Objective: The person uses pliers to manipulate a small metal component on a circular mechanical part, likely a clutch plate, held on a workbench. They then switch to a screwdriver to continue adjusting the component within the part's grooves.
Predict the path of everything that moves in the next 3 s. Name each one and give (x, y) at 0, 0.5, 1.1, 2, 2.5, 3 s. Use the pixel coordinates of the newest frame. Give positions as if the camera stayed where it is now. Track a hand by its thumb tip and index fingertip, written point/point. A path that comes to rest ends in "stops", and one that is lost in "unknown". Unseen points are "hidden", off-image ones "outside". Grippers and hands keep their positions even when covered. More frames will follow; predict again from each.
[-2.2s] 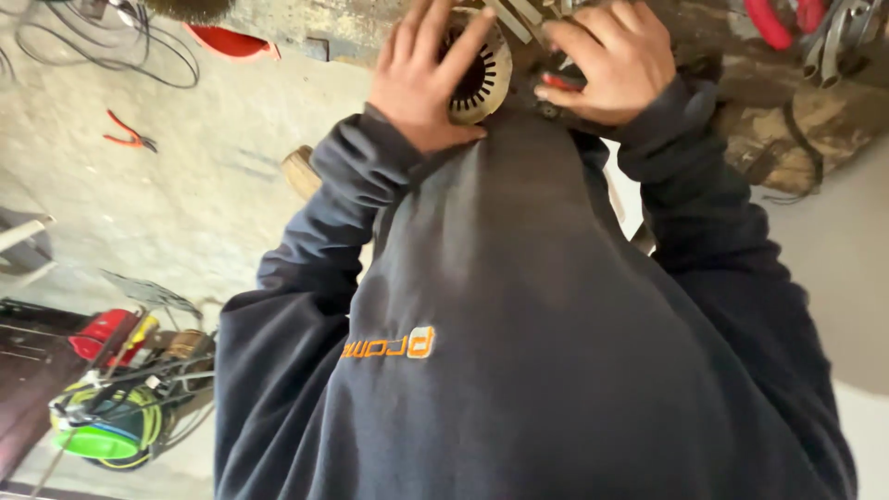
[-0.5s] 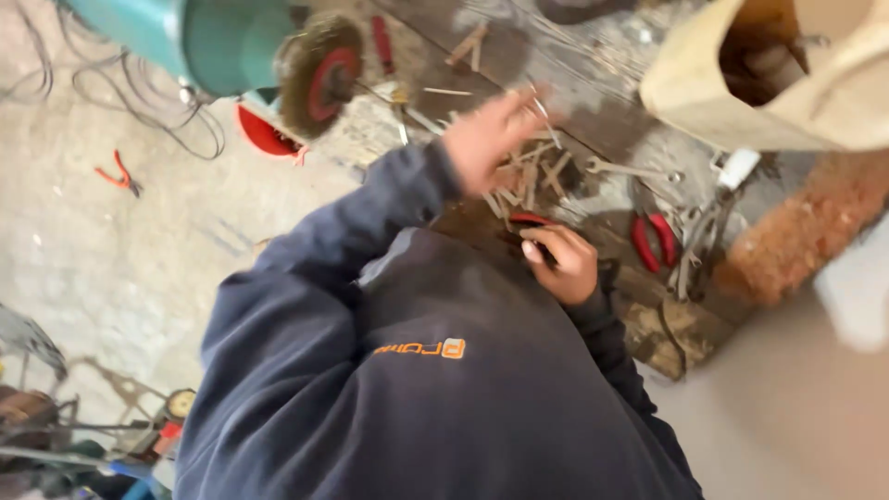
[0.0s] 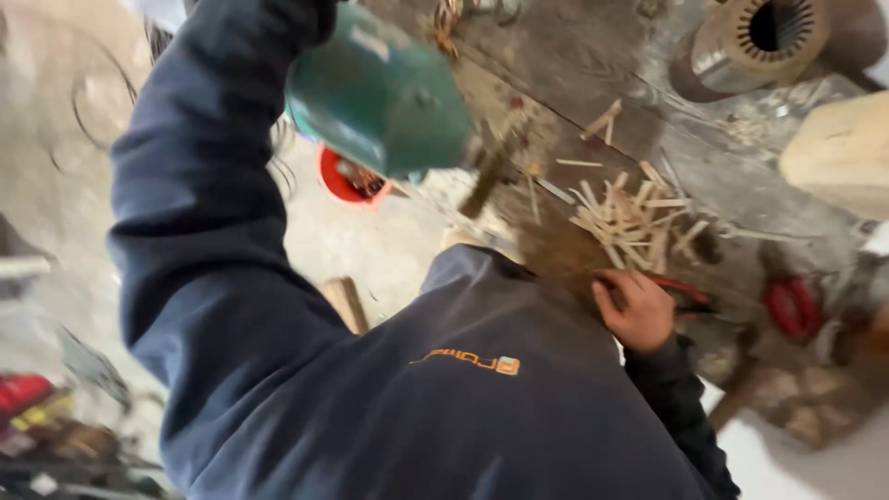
slotted round metal stator core: hidden outside (177, 190) (522, 284) (555, 266) (552, 263)
red and black handled pliers: (678, 294) (678, 294) (678, 294) hidden hidden (675, 315)
right hand: (596, 286)/(601, 275) (589, 283)/(597, 273) (596, 244)/(598, 223) unknown

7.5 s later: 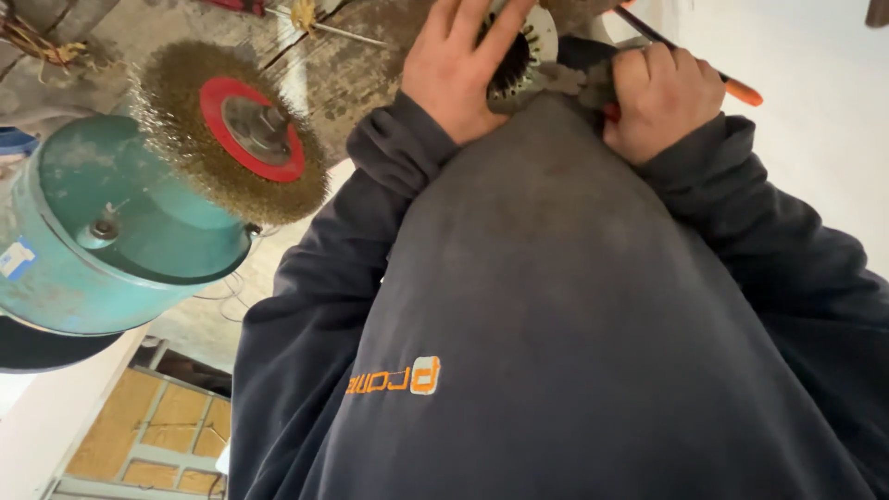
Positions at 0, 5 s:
red and black handled pliers: (586, 83) (517, 15)
right hand: (621, 107)/(631, 83) (563, 34)/outside

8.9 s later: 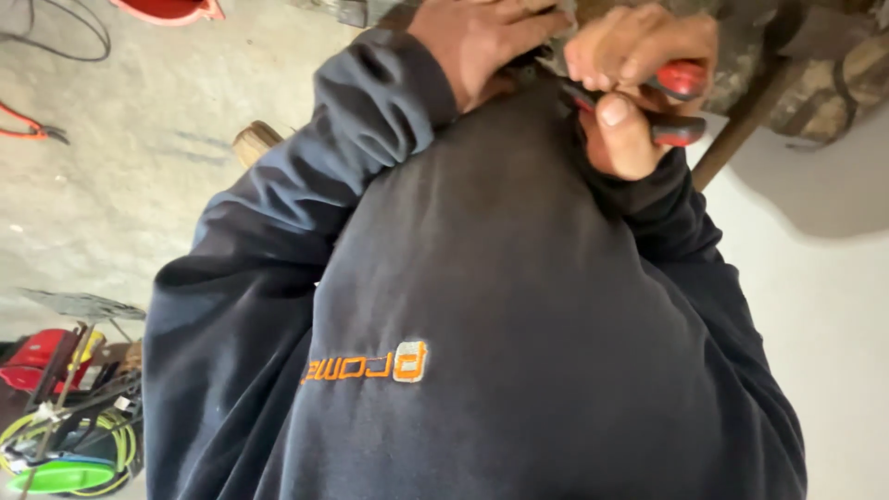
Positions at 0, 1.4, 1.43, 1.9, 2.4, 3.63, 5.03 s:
slotted round metal stator core: hidden (523, 57) (521, 55) (519, 75) (523, 67) (538, 47) (544, 42)
red and black handled pliers: (632, 100) (640, 65) (637, 65) (631, 92) (648, 101) (645, 73) (735, 170)
right hand: (606, 106)/(639, 66) (639, 106)/(729, 3) (634, 109)/(726, 1) (609, 111)/(682, 27) (611, 137)/(643, 109) (636, 109)/(750, 23) (747, 212)/(814, 172)

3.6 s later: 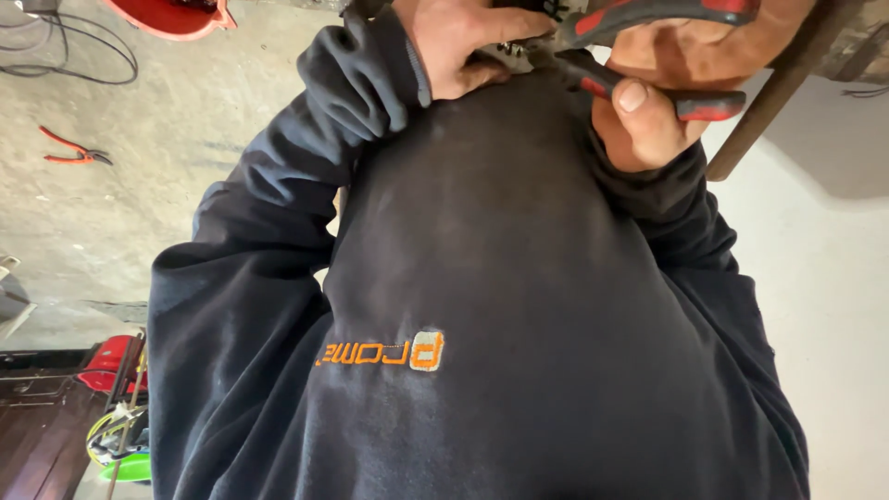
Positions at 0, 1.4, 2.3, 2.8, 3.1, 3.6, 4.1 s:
slotted round metal stator core: (525, 36) (532, 31) (536, 22) (536, 24) (529, 30) stops
red and black handled pliers: (632, 56) (728, 154) (627, 92) (659, 103) (677, 75) (634, 56) (634, 63)
left hand: (500, 78)/(544, 22) (489, 92)/(523, 47) (497, 83)/(520, 40) (499, 86)/(509, 36) (493, 86)/(518, 49) (486, 82)/(524, 38) (489, 83)/(527, 39)
right hand: (626, 94)/outside (742, 199)/(813, 153) (590, 106)/(661, 16) (630, 122)/(665, 75) (656, 115)/(668, 59) (601, 93)/outside (605, 89)/(667, 7)

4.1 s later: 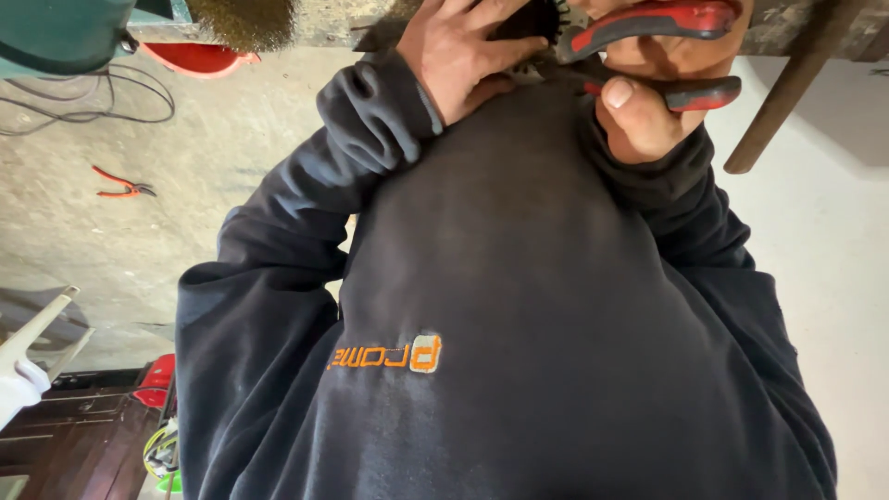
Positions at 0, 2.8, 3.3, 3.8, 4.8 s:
slotted round metal stator core: (531, 33) hidden hidden (522, 50) (516, 48)
red and black handled pliers: (636, 58) hidden (631, 37) (614, 42) (609, 24)

